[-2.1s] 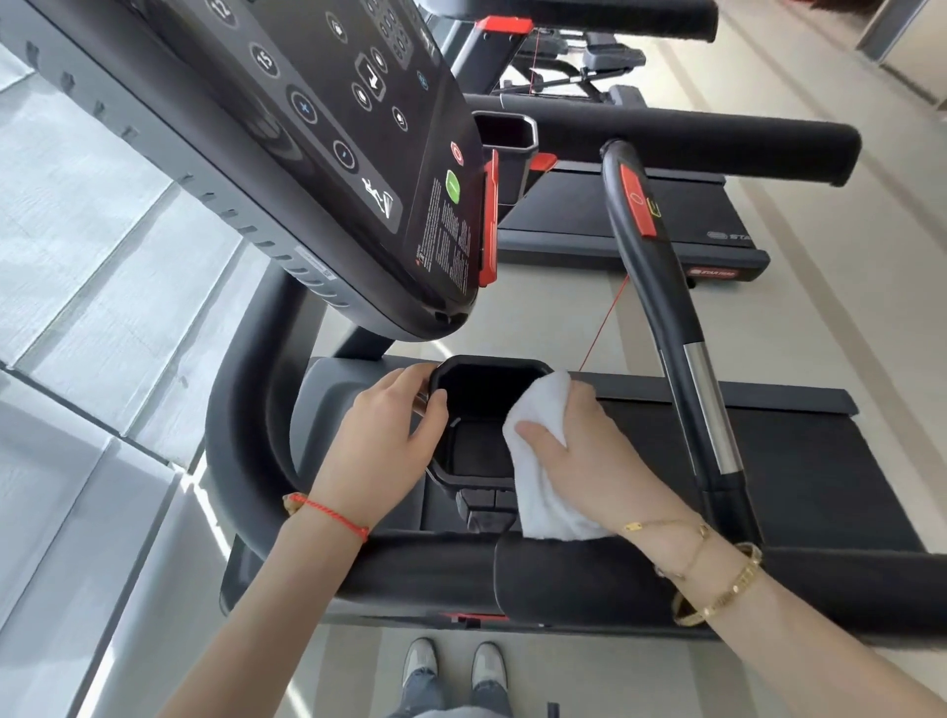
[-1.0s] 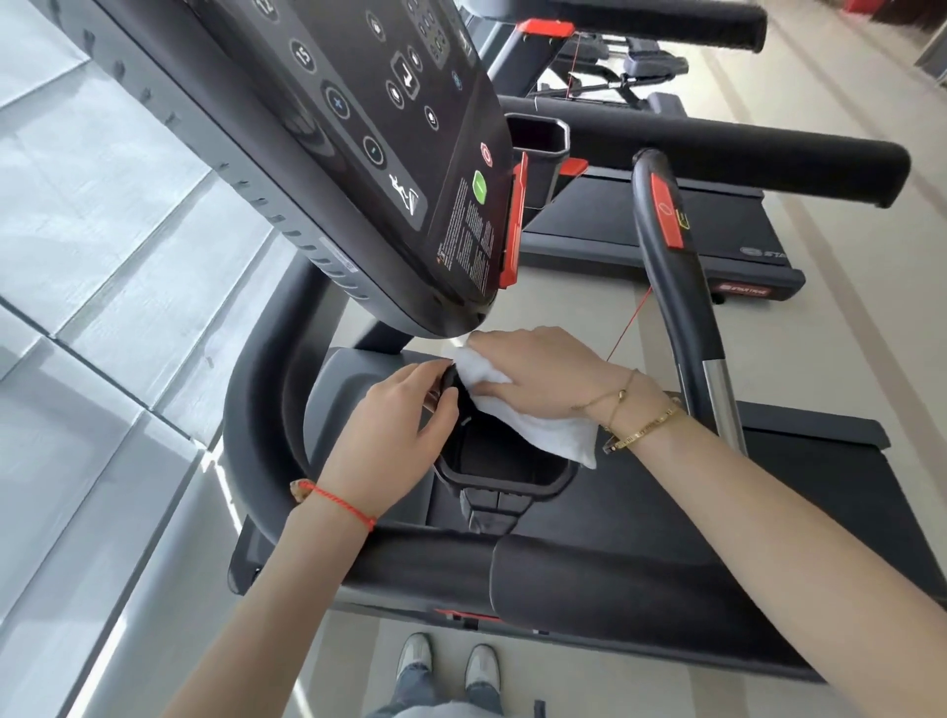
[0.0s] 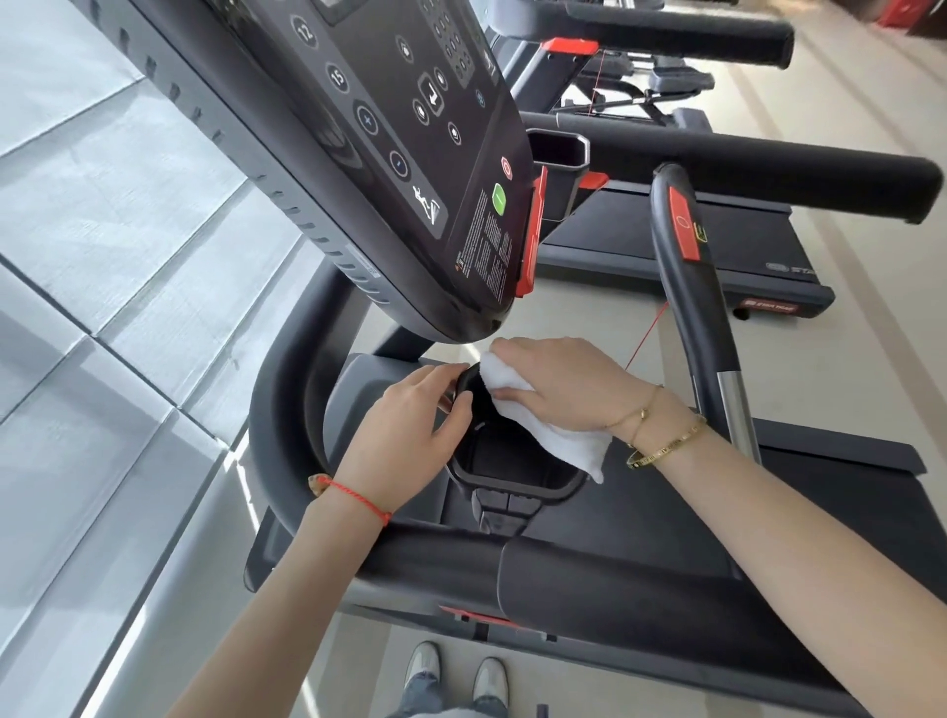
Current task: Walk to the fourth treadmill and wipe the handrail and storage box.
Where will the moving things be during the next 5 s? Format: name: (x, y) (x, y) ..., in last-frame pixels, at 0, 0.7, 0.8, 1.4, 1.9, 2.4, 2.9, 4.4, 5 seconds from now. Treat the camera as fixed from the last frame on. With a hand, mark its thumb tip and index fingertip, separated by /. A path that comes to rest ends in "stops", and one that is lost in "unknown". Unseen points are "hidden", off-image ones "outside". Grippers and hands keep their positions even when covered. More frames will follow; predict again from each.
white towel: (545, 422) (551, 428) (567, 449) (565, 478) (576, 484) (524, 482) (529, 478) (624, 402) (540, 398)
left hand: (467, 391)/(475, 365) (467, 394)/(476, 359) (467, 394)/(477, 354) (473, 400)/(491, 352) (473, 397)/(490, 354) (471, 394)/(489, 354) (468, 394)/(489, 352) (467, 402)/(484, 353) (467, 404)/(472, 351)
right hand: (493, 383)/(503, 368) (512, 386)/(511, 364) (534, 395)/(544, 368) (543, 441)/(590, 422) (564, 442)/(579, 421) (458, 491)/(486, 478) (461, 482)/(499, 480) (640, 375)/(669, 359) (525, 392)/(531, 348)

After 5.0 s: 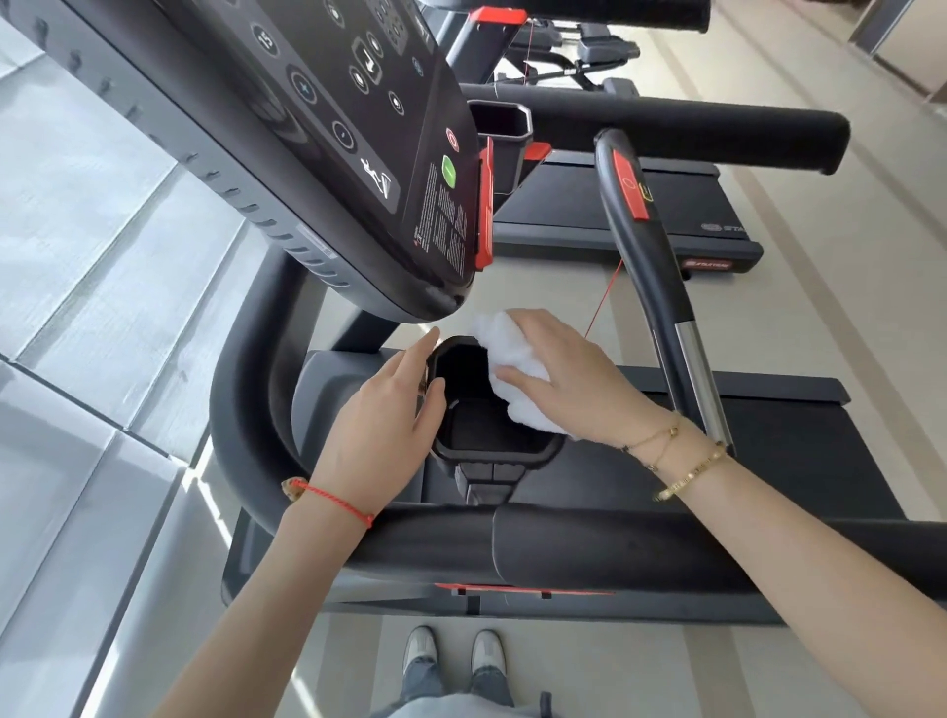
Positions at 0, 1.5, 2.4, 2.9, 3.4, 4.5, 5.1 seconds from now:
white towel: (512, 367) (535, 381) (524, 383) (545, 414) (502, 464) (500, 471) (767, 544)
left hand: (440, 381)/(439, 327) (440, 378)/(440, 340) (440, 378)/(440, 339) (439, 380)/(436, 339) (421, 378)/(436, 337) (431, 395)/(440, 352) (573, 476)/(580, 445)
right hand: (496, 362)/(497, 319) (511, 362)/(518, 328) (492, 353)/(499, 320) (513, 378)/(527, 331) (459, 473)/(464, 435) (471, 495)/(477, 449) (717, 526)/(716, 526)

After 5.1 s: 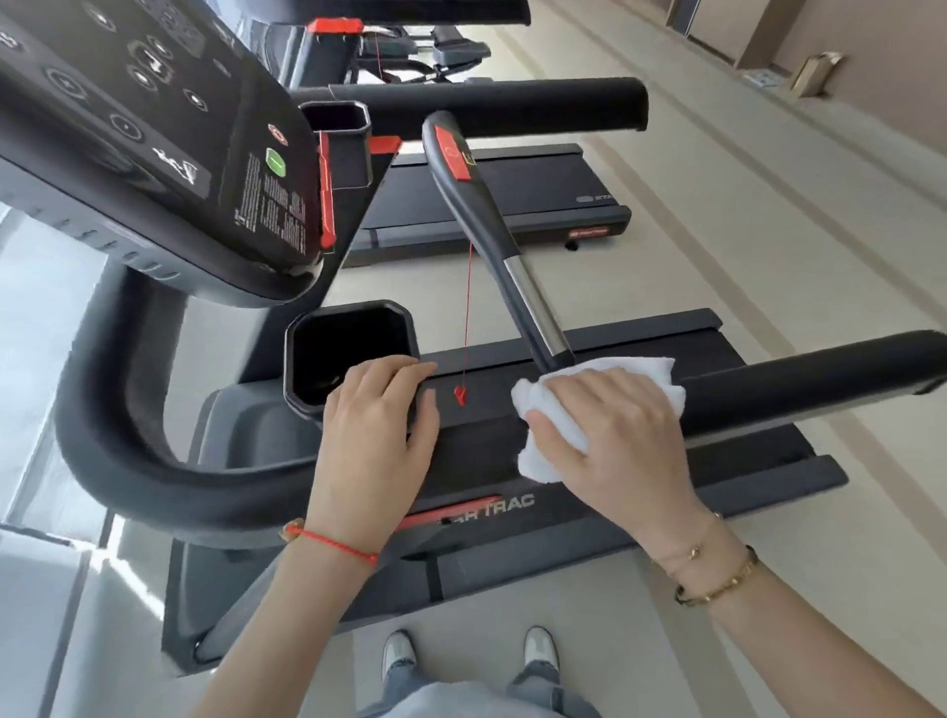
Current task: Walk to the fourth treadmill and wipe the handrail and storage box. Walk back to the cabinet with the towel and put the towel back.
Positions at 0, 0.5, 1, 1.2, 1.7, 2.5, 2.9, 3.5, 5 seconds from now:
white towel: (584, 407) (744, 383) (781, 376) (818, 364) (842, 369) (928, 402) outside outside outside
left hand: (427, 398)/(432, 372) (582, 399)/(585, 387) (673, 381)/(669, 372) (694, 373)/(690, 367) (727, 367)/(723, 363) (805, 379)/(801, 363) outside outside outside
right hand: (541, 401)/(552, 409) (713, 380)/(717, 383) (753, 378)/(749, 367) (799, 348)/(794, 360) (817, 366)/(815, 356) (926, 390)/(927, 390) outside outside outside

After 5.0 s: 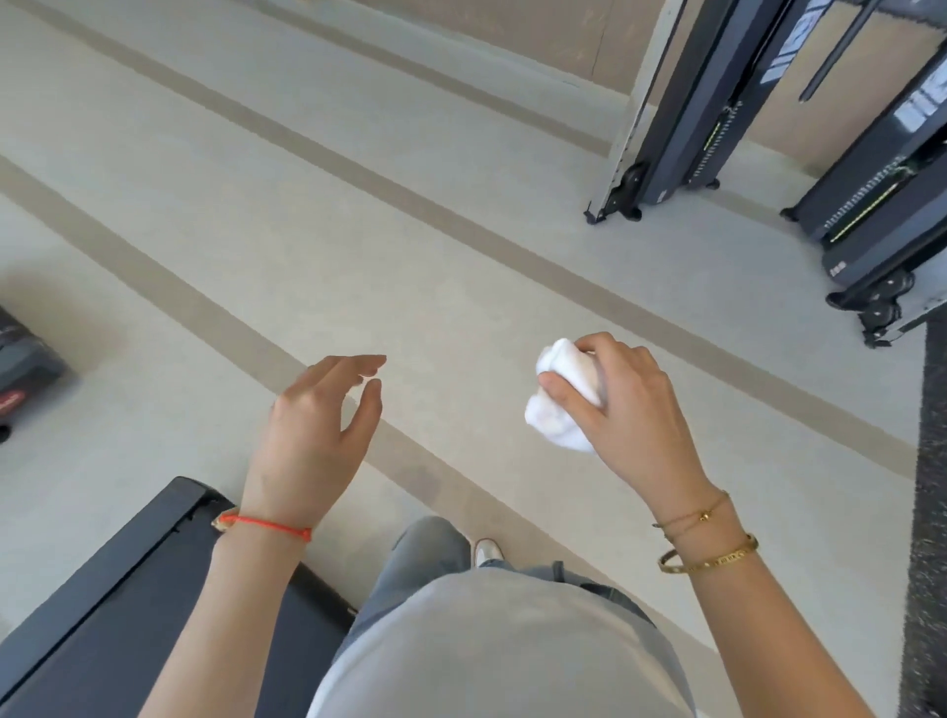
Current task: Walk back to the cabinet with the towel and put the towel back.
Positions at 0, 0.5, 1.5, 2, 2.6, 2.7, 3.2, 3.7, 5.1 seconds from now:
white towel: (564, 394) (397, 169) outside outside outside outside outside outside outside
left hand: (365, 384)/(379, 364) (254, 167)/(263, 156) outside outside outside outside outside outside outside
right hand: (550, 374)/(573, 368) (380, 150)/(402, 157) outside outside outside outside outside outside outside

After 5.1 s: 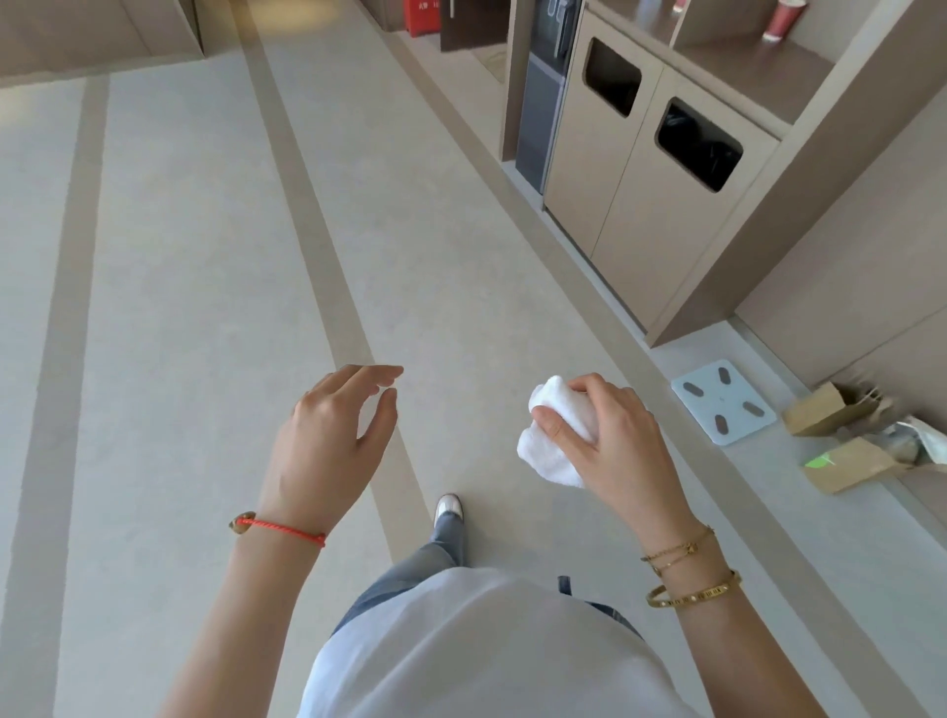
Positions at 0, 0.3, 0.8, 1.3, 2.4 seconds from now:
white towel: (556, 431) (557, 256) (624, 128) (698, 70) (783, 87)
left hand: (383, 397)/(398, 378) (433, 209)/(445, 199) (545, 76)/(555, 72) (642, 20)/(651, 18) (744, 31)/(752, 34)
right hand: (543, 411)/(565, 405) (548, 230)/(569, 249) (619, 105)/(633, 129) (697, 49)/(709, 74) (777, 73)/(791, 90)

